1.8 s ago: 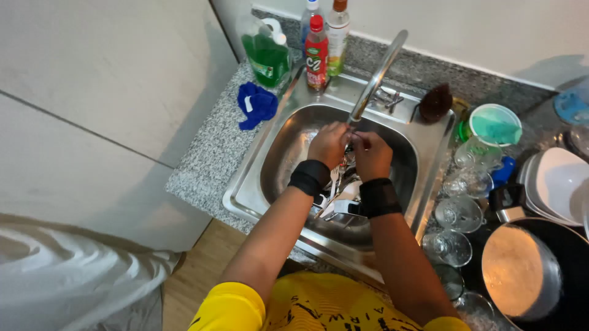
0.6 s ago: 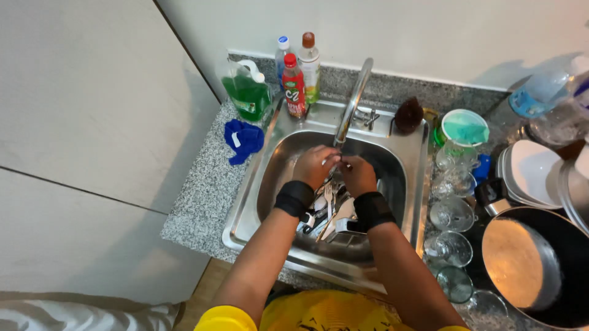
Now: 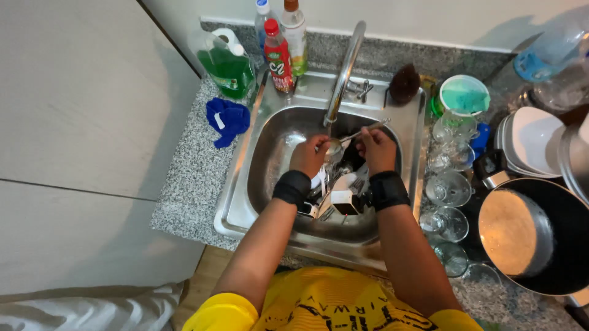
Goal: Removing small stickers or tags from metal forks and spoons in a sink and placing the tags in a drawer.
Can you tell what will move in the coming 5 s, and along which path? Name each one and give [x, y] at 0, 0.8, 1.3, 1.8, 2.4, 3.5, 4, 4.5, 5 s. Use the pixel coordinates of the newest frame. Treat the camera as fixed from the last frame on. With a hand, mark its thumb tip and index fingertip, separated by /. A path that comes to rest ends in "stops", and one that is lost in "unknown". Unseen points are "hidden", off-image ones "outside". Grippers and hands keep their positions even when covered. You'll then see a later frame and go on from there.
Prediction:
metal spoon: [354, 136] [332, 142] [331, 143] [329, 147] [327, 138] [325, 139] [334, 163] [352, 182] [409, 230]
left hand: [330, 144]/[327, 139] [330, 136]/[330, 132] [329, 142]/[327, 136] [322, 155]/[322, 152] [336, 136]/[332, 132] [325, 152]/[319, 139] [332, 154]/[327, 151] [338, 184]/[336, 183] [362, 214]/[370, 203]
right hand: [365, 130]/[362, 136] [335, 144]/[342, 142] [332, 146]/[335, 144] [343, 137]/[348, 143] [362, 156]/[358, 156] [330, 150]/[334, 151] [333, 171]/[334, 174] [364, 187]/[367, 189] [432, 259]/[438, 258]

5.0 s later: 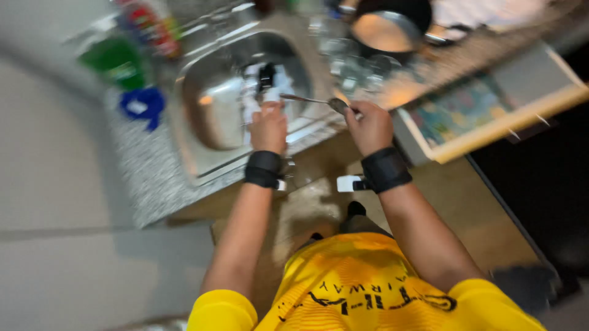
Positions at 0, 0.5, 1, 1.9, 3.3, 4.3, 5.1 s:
metal spoon: [318, 101] [487, 109] [558, 91] hidden hidden hidden hidden
left hand: [284, 120]/[283, 106] [478, 115]/[477, 107] [561, 89]/[552, 90] [526, 102]/[516, 104] [241, 106]/[239, 102] [230, 106]/[226, 101] [213, 49]/[210, 41]
right hand: [346, 110]/[351, 107] [509, 112]/[512, 111] [553, 93]/[553, 85] [521, 106]/[513, 98] [248, 112]/[249, 107] [277, 102]/[282, 101] [220, 45]/[217, 38]

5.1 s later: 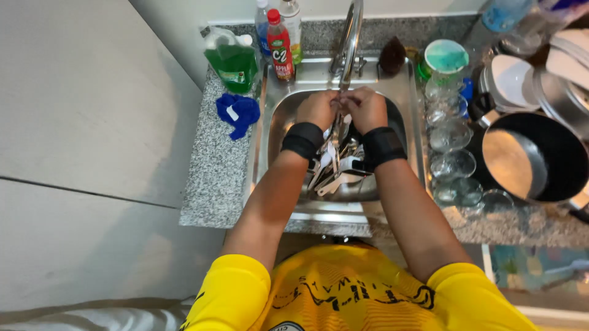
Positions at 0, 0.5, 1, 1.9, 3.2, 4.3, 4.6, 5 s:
metal fork: [338, 120] [329, 109] [327, 117] [336, 111] [333, 107] [320, 109] [338, 126] [375, 173]
left hand: [337, 101]/[337, 94] [331, 94]/[329, 90] [327, 102]/[324, 97] [338, 103]/[335, 99] [341, 101]/[337, 99] [281, 134]/[281, 135] [297, 153]/[295, 150] [354, 181]/[348, 167]
right hand: [344, 101]/[344, 94] [331, 98]/[334, 95] [335, 97]/[336, 91] [343, 109]/[342, 104] [362, 123]/[358, 123] [334, 96]/[332, 92] [336, 123]/[334, 116] [396, 171]/[398, 164]

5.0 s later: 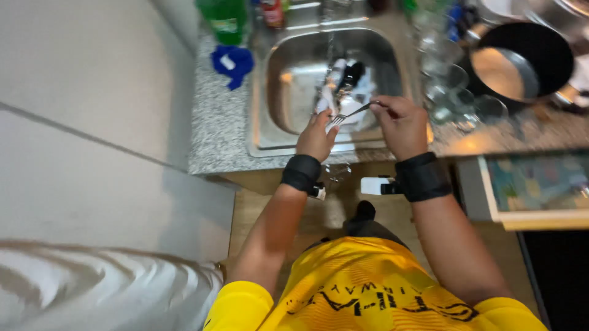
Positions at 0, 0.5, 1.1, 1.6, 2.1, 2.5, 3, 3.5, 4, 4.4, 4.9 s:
metal fork: [353, 113] [527, 172] outside outside hidden hidden hidden hidden hidden hidden hidden
metal spoon: hidden hidden hidden hidden hidden hidden hidden hidden hidden [280, 49] [290, 41]
left hand: [336, 127]/[329, 113] [472, 150]/[466, 147] outside [580, 212]/[572, 196] [431, 185]/[432, 173] [326, 169]/[321, 160] [291, 116]/[288, 110] [277, 94]/[278, 95] [280, 97]/[281, 94] [282, 46]/[281, 46] [294, 42]/[290, 41]
right hand: [374, 107]/[376, 100] [574, 195]/[575, 193] outside outside [430, 188]/[423, 180] [334, 177]/[325, 167] [301, 128]/[296, 120] [303, 86]/[303, 77] [312, 78]/[314, 70] [319, 104]/[319, 92] [332, 104]/[334, 95]

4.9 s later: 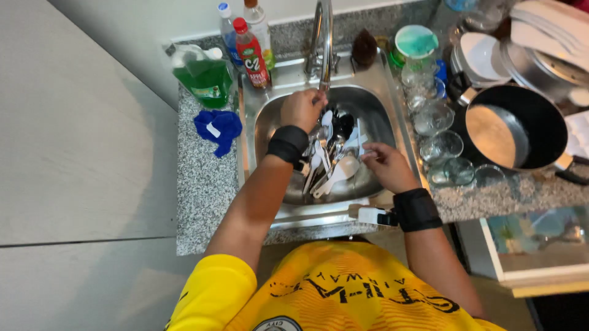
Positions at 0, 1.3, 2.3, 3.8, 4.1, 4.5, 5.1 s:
metal spoon: [321, 99] [347, 96] [322, 82] [331, 86] [327, 77] [343, 81] [304, 112]
left hand: [325, 100]/[320, 99] [318, 111]/[316, 112] [322, 101]/[319, 98] [329, 100]/[326, 98] [317, 110]/[314, 97] [317, 103]/[316, 102] [297, 129]/[295, 127]
right hand: [366, 157]/[366, 148] [367, 110]/[362, 118] [324, 103]/[324, 100] [330, 108]/[330, 102] [341, 88]/[338, 86] [374, 93]/[370, 99] [318, 147]/[315, 139]

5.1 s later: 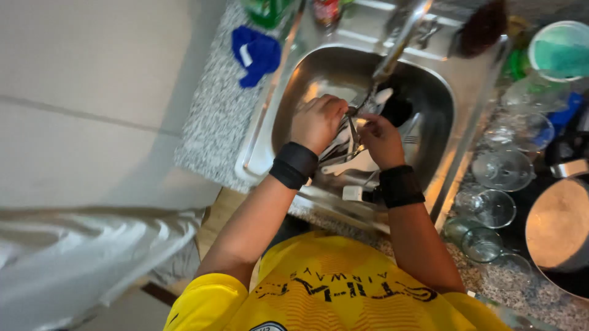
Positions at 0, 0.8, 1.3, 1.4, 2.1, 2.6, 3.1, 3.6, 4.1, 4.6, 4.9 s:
metal spoon: [354, 113] [374, 152] [469, 229] [499, 251] outside outside outside [581, 329] [581, 329] hidden hidden
left hand: [342, 112]/[341, 109] [346, 154]/[344, 148] [439, 234]/[434, 228] [468, 257]/[462, 250] outside outside outside [396, 277]/[395, 263] [338, 220]/[334, 206] [325, 136]/[320, 120] [327, 123]/[324, 109]
right hand: [358, 132]/[359, 120] [406, 182]/[409, 180] [526, 271]/[526, 265] [564, 303]/[564, 298] outside outside outside [403, 270]/[399, 252] [364, 205]/[364, 189] [349, 121]/[354, 112] [349, 133]/[355, 133]

